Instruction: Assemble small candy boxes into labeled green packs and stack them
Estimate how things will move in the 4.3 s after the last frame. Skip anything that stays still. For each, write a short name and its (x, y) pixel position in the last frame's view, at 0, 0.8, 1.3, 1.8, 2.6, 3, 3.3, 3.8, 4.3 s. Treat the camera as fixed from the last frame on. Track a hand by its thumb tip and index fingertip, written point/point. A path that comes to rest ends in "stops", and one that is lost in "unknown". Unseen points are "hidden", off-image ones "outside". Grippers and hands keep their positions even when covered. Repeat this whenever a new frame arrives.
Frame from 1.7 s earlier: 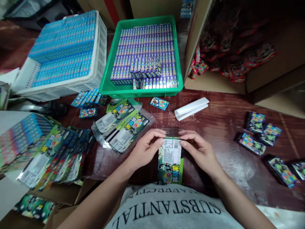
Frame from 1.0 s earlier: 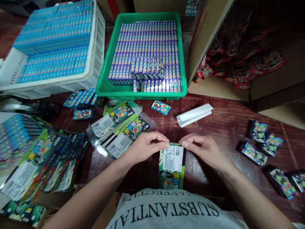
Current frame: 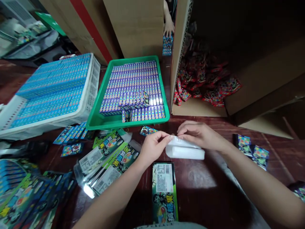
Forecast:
green labeled candy pack: (164, 192) (164, 192) (164, 192) (167, 198) (165, 213) (163, 179) (169, 207) (168, 211) (119, 188)
curled white sticker sheet: (185, 149) (187, 150) (189, 148) (183, 157) stops
left hand: (172, 137)/(172, 140) (172, 137)/(172, 140) (174, 138)/(173, 140) (157, 175)/(160, 175) (161, 204)/(160, 189) (140, 210)/(138, 188) (155, 204)/(155, 187) (157, 199)/(161, 189) outside
right hand: (182, 138)/(179, 138) (182, 138)/(181, 139) (185, 129)/(185, 116) (177, 179)/(175, 153) (175, 192)/(171, 167) (194, 194)/(211, 165) (177, 200)/(183, 166) (169, 194)/(167, 181) (95, 180)/(96, 157)

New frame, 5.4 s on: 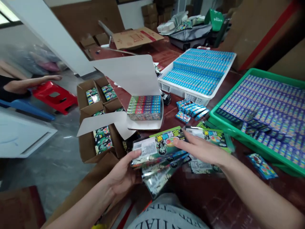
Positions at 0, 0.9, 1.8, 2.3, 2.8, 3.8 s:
stack of green candy packs: (161, 164) (215, 203) (222, 199) (189, 167) (161, 140) (152, 138)
green display box with white-lined lid: (145, 108) (145, 108) (145, 108) (145, 108) (149, 119) (148, 128)
left hand: (141, 153)/(148, 156) (193, 158)/(199, 189) (202, 212)/(199, 159) (162, 158)/(162, 136) (152, 151)/(157, 147) (138, 156)/(125, 145)

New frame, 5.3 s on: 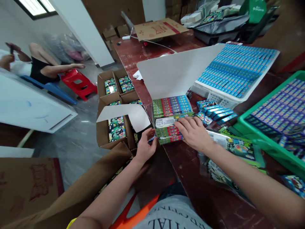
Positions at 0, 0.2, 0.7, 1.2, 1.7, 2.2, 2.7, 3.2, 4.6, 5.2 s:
stack of green candy packs: (173, 130) (171, 130) (169, 130) (167, 130) (168, 134) (167, 137) (174, 122) hidden hidden hidden
green display box with white-lined lid: (173, 118) (173, 118) (173, 117) (174, 120) (174, 120) (174, 120) (175, 113) (181, 127) (174, 110) (161, 104)
left hand: (156, 139)/(152, 129) (163, 145)/(157, 125) (166, 142)/(163, 119) (171, 117)/(171, 116) (173, 118)/(174, 119) (174, 118)/(174, 118) (178, 138)/(172, 118) (162, 96)/(160, 93) (168, 131)/(174, 120) (161, 126)/(168, 111)
right hand: (182, 133)/(176, 123) (182, 135)/(174, 121) (181, 136)/(172, 118) (182, 139)/(174, 121) (183, 141)/(173, 121) (182, 144)/(173, 124) (174, 144)/(174, 118) (214, 99)/(207, 76) (198, 104)/(196, 94) (181, 90)/(181, 91)

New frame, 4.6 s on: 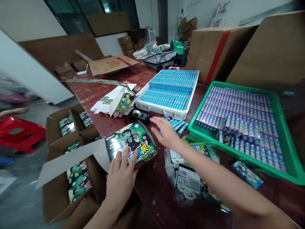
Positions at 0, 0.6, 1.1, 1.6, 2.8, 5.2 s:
green display box with white-lined lid: (131, 145) (114, 144) (115, 146) (116, 147) (118, 154) hidden
left hand: (132, 167)/(136, 153) (124, 165)/(125, 148) (124, 165)/(125, 148) (128, 166)/(126, 151) (112, 157)/(108, 155) unknown
right hand: (151, 131)/(148, 122) (141, 117)/(142, 117) (142, 119)/(143, 120) (146, 128)/(146, 128) (137, 162)/(148, 145) unknown

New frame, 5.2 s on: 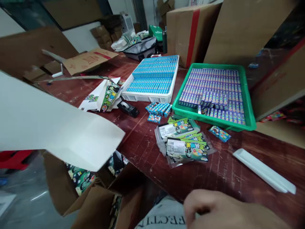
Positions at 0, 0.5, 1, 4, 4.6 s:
green display box with white-lined lid: hidden (113, 132) (120, 136) hidden hidden
green labeled candy pack: (187, 150) (182, 150) (184, 142) hidden hidden
green labeled candy pack: hidden hidden hidden (277, 169) (246, 171)

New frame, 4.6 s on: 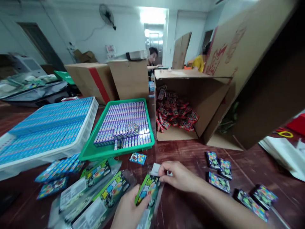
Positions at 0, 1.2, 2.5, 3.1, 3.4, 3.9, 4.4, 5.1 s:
green labeled candy pack: (147, 200) (139, 203) (136, 201) (129, 224) (123, 204) (125, 205) (132, 224) (127, 226)
left hand: (153, 193)/(151, 193) (142, 186)/(143, 175) (134, 187)/(134, 184) (121, 205)/(120, 191) (114, 191)/(107, 182) (112, 195)/(105, 183) (126, 202)/(128, 190) (120, 193)/(122, 183)
right hand: (161, 178)/(161, 178) (143, 181)/(145, 167) (145, 190)/(145, 190) (138, 194)/(140, 177) (135, 203)/(139, 187) (138, 209)/(143, 185) (140, 190)/(140, 179) (138, 190)/(137, 176)

